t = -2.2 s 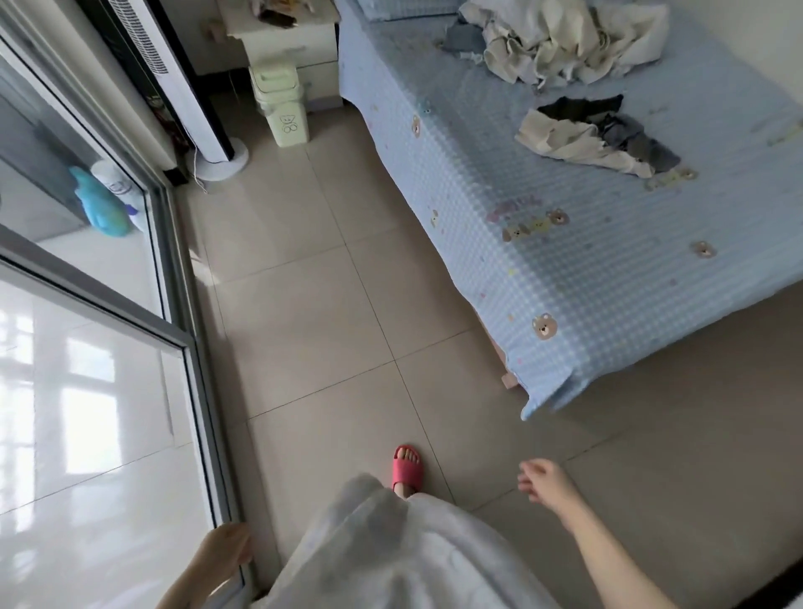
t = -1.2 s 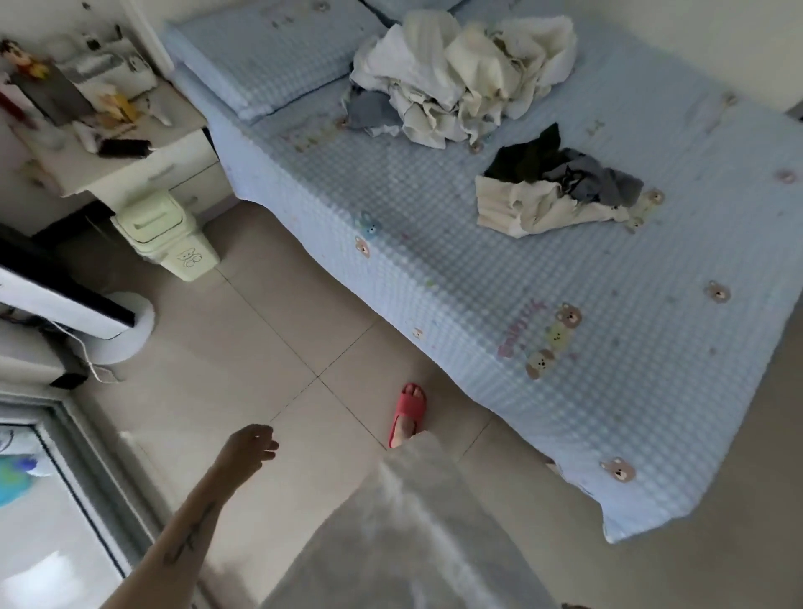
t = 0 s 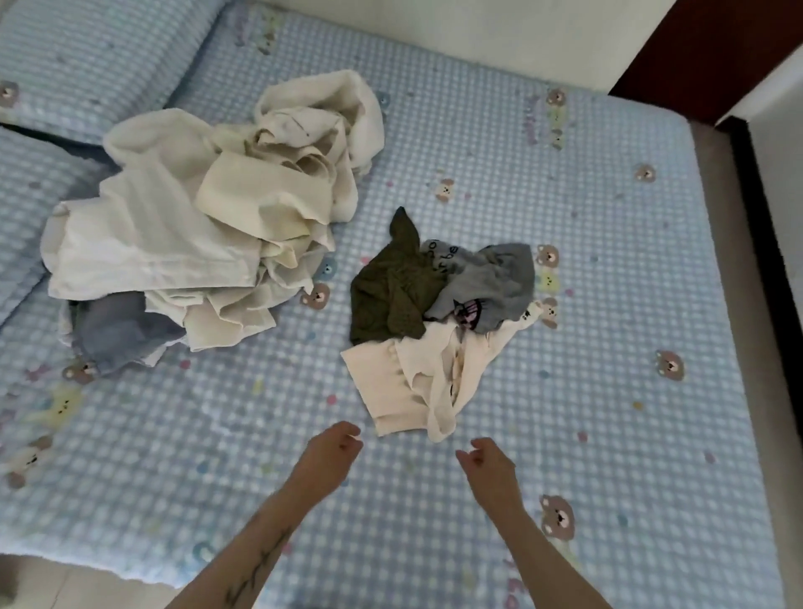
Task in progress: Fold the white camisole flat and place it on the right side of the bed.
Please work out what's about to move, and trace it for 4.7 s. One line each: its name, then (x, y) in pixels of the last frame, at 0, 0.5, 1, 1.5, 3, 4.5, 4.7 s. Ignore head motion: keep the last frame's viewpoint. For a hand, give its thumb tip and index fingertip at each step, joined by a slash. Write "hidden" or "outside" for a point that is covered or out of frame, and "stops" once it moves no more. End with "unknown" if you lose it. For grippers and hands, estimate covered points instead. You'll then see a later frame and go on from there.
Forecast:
white camisole: (435, 374) (432, 366) (421, 360) (379, 372) (402, 445) (413, 485) (403, 484)
left hand: (355, 439)/(360, 433) (441, 397)/(421, 395) (408, 394)/(419, 394) (338, 437)/(351, 434) outside (339, 426)/(331, 432) (316, 416)/(315, 417)
right hand: (457, 453)/(470, 446) (442, 424)/(438, 428) (462, 365)/(467, 359) (466, 375)/(489, 365) (530, 558)/(525, 569) (477, 400)/(465, 404) (471, 383)/(484, 359)

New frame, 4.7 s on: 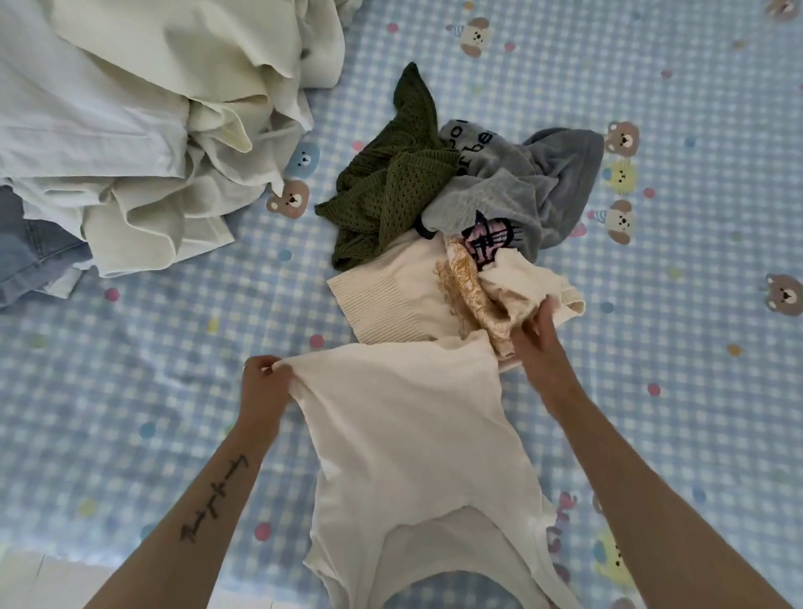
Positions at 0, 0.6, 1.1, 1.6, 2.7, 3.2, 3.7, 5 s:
white camisole: (414, 452) (412, 451) (416, 469) (421, 479) (417, 469) (416, 462) (412, 460) (448, 452)
left hand: (293, 367)/(292, 368) (337, 481)/(327, 489) (347, 558)/(335, 557) (288, 591)/(301, 560) outside/(387, 599) (354, 533)/(345, 525) (369, 587)/(377, 530) (354, 445)/(346, 445)
right hand: (512, 324)/(532, 289) (506, 449)/(507, 453) (518, 509)/(522, 509) (578, 547)/(566, 520) outside (505, 467)/(513, 455) (502, 575)/(484, 505) (547, 428)/(548, 443)

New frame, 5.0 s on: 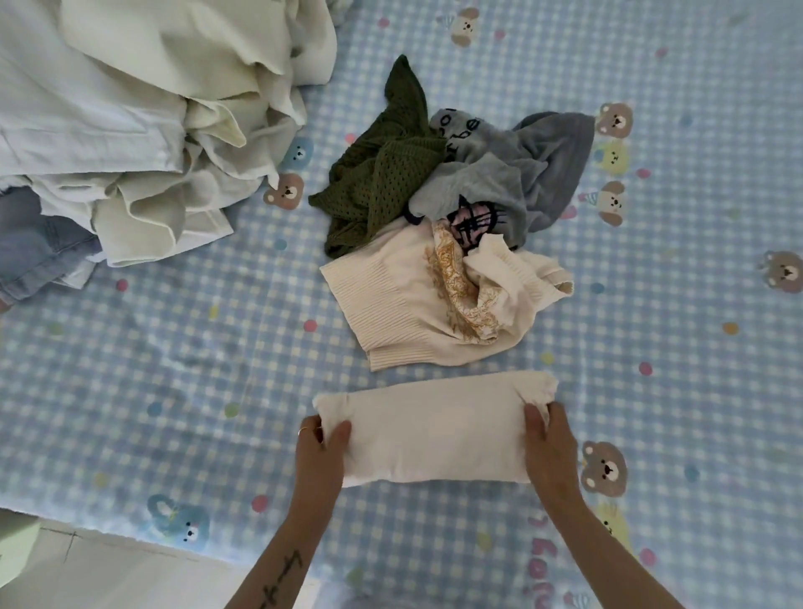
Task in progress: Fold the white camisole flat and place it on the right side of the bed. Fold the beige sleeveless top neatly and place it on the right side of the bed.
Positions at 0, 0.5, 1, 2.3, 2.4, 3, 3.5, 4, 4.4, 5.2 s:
white camisole: (437, 429) (749, 482) (749, 491) stops
beige sleeveless top with gold star: (439, 295) (439, 295) (439, 295) (421, 386) (424, 383) (429, 381) (452, 374) (453, 361) (488, 386) (607, 457)
left hand: (344, 422)/(337, 422) (635, 440)/(627, 435) (508, 361)/(482, 346) (372, 442)/(365, 407) (339, 436)/(320, 402) (396, 414)/(376, 404) (520, 476)/(520, 464) (514, 380)/(529, 387) (419, 356)/(433, 307) unknown
right hand: (534, 406)/(535, 421) outside (694, 382)/(697, 356) (508, 419)/(514, 403) (521, 410)/(527, 398) (520, 414)/(520, 420) (529, 402)/(515, 387) (517, 407)/(528, 364) (665, 375)/(635, 352) unknown

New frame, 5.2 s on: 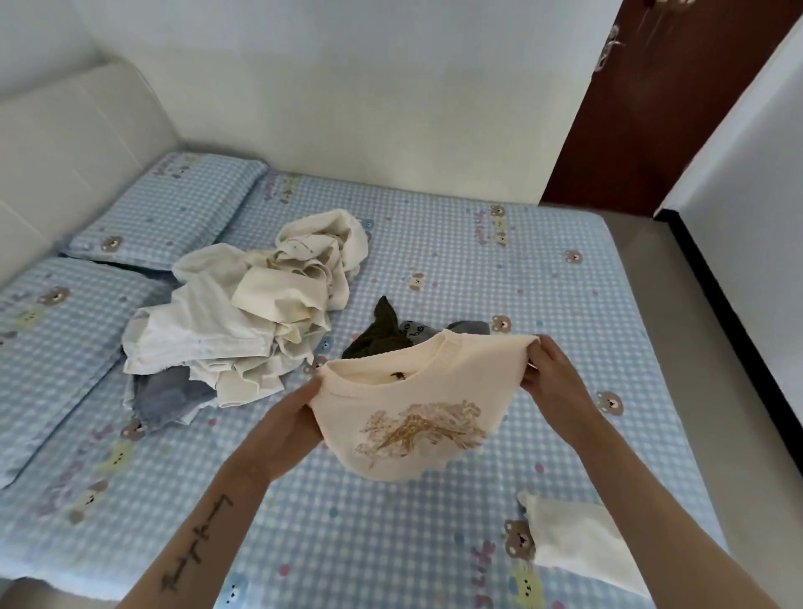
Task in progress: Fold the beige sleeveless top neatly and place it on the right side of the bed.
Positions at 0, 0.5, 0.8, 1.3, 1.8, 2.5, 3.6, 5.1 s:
beige sleeveless top with gold star: (417, 412) (443, 438) (453, 434) (433, 417) (421, 478) (379, 477) (383, 516) (379, 485)
left hand: (326, 375)/(354, 368) (374, 441)/(397, 444) (366, 437)/(355, 411) (317, 447)/(331, 406) (278, 476)/(275, 471) (291, 426)/(285, 436) outside/(331, 607) (328, 469)/(308, 466)
right hand: (526, 343)/(510, 345) (528, 356)/(523, 349) (550, 347)/(555, 327) (549, 373)/(542, 353) (562, 421)/(558, 421) (443, 396)/(444, 404) (469, 593)/(480, 588) (428, 457)/(440, 462)

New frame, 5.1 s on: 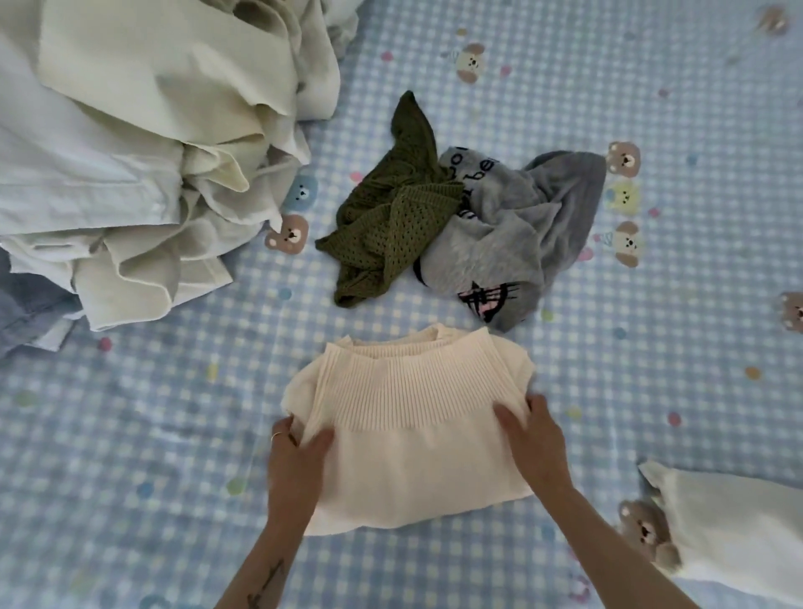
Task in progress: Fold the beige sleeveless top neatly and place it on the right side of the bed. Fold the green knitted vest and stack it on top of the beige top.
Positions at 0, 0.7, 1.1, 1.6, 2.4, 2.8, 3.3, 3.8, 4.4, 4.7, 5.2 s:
beige sleeveless top with gold star: (412, 433) (748, 531) (699, 514) (709, 480) stops
green knitted vest: hidden hidden hidden hidden (389, 204) (370, 258) (354, 340) (335, 477) (346, 413) (358, 374) (342, 444)
left hand: (329, 428)/(294, 416) (684, 483)/(642, 447) (721, 562)/(699, 492) (610, 451)/(591, 423) (377, 236)/(365, 209) (273, 305)/(281, 287) (210, 490)/(224, 480) outside/(243, 597) (302, 267)/(306, 259) (284, 219)/(287, 227) (227, 359)/(241, 357)
right hand: (499, 407)/(518, 412) outside (802, 524)/(796, 490) (748, 432)/(738, 407) (425, 223)/(416, 215) (583, 350)/(570, 318) (534, 490)/(523, 452) (463, 571)/(451, 591) (415, 299)/(417, 283) (469, 241)/(472, 237) (452, 391)/(443, 376)

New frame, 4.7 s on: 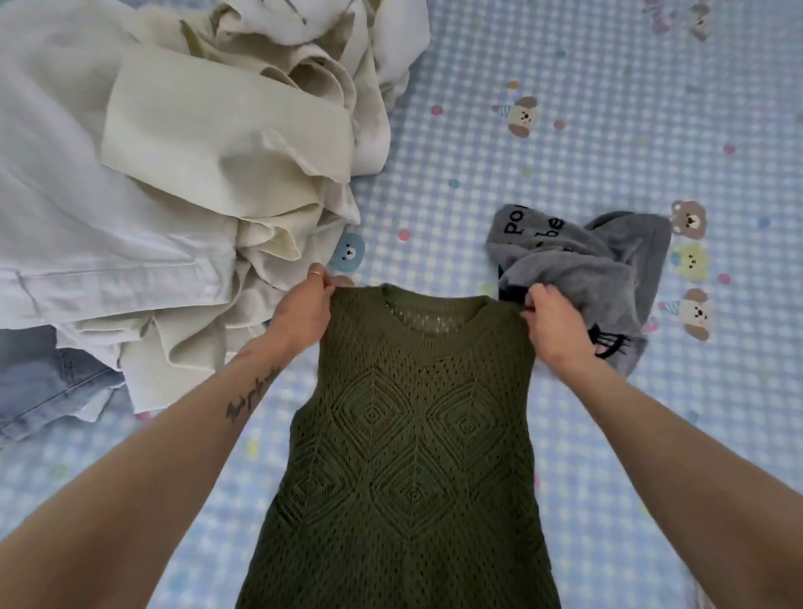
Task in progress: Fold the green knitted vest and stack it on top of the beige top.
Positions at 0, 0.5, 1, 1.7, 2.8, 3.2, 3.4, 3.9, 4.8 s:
green knitted vest: (408, 458) (400, 558) (403, 604) outside outside outside outside outside outside
left hand: (333, 285)/(336, 293) (276, 451)/(289, 445) outside (291, 464)/(287, 468) outside outside outside outside outside
right hand: (527, 311)/(531, 308) (522, 498)/(510, 479) outside (544, 505)/(538, 499) (333, 503)/(336, 472) (340, 514)/(327, 503) (513, 527)/(491, 520) (523, 523)/(526, 493) outside/(719, 600)

